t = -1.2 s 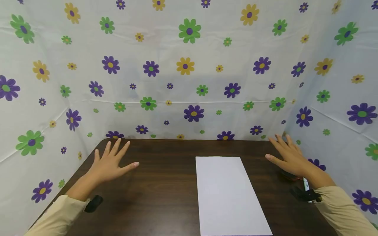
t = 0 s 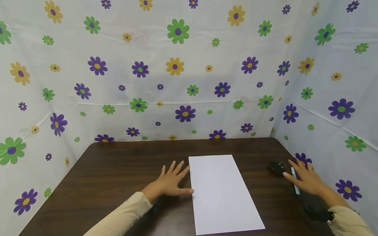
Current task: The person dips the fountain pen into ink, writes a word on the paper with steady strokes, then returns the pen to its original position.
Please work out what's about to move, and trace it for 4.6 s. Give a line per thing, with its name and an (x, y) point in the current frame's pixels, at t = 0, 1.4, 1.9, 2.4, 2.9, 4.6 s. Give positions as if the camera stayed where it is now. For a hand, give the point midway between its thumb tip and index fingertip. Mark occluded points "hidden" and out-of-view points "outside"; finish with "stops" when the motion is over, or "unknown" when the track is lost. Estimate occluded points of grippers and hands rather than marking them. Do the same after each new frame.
light blue fountain pen: (295, 181) (295, 181) (295, 181) (295, 180) (293, 177) (296, 164)
right hand: (289, 167) (306, 175) unknown

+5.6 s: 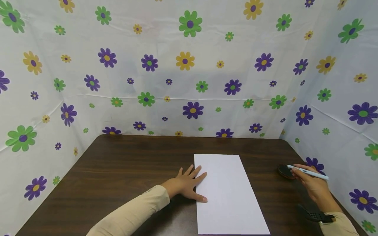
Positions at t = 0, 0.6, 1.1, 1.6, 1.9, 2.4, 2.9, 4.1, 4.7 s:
light blue fountain pen: (308, 172) (306, 171) (309, 172) (303, 171) (304, 171) (304, 171) (302, 171) (299, 167) (260, 163)
right hand: (294, 168) (294, 169) (295, 170) (296, 174) (297, 174) (298, 175) (296, 174) (285, 167) (247, 166)

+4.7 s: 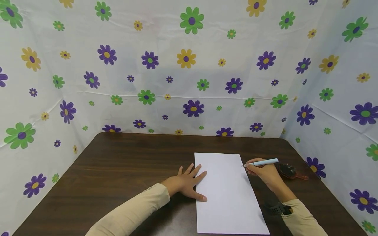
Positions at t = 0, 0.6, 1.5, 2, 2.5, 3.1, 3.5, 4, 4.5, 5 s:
light blue fountain pen: (261, 163) (235, 166) (228, 168) (227, 168) (230, 169) (237, 169) (242, 168) (245, 168) (243, 166) (235, 162)
right hand: (248, 165) (225, 173) (219, 176) (219, 176) (223, 176) (229, 175) (234, 175) (237, 176) (234, 172) (229, 168)

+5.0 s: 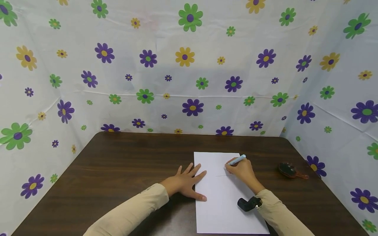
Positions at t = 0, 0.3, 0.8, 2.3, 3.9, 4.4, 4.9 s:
light blue fountain pen: (235, 161) (234, 161) (234, 162) (233, 171) (228, 182) (227, 182) (235, 172)
right hand: (228, 167) (227, 167) (227, 168) (227, 177) (220, 189) (220, 188) (227, 178)

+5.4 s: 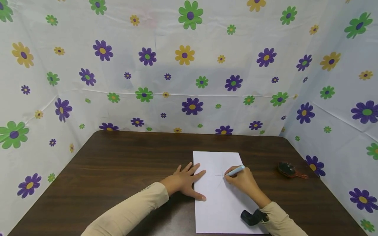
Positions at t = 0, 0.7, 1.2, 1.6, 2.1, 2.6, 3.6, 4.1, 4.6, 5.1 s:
light blue fountain pen: (234, 171) (237, 175) (240, 179) (244, 181) (245, 182) (245, 181) (287, 167) (297, 170) (297, 177) (302, 184)
right hand: (226, 178) (229, 182) (233, 186) (236, 189) (238, 191) (238, 190) (277, 162) (297, 160) (296, 170) (307, 177)

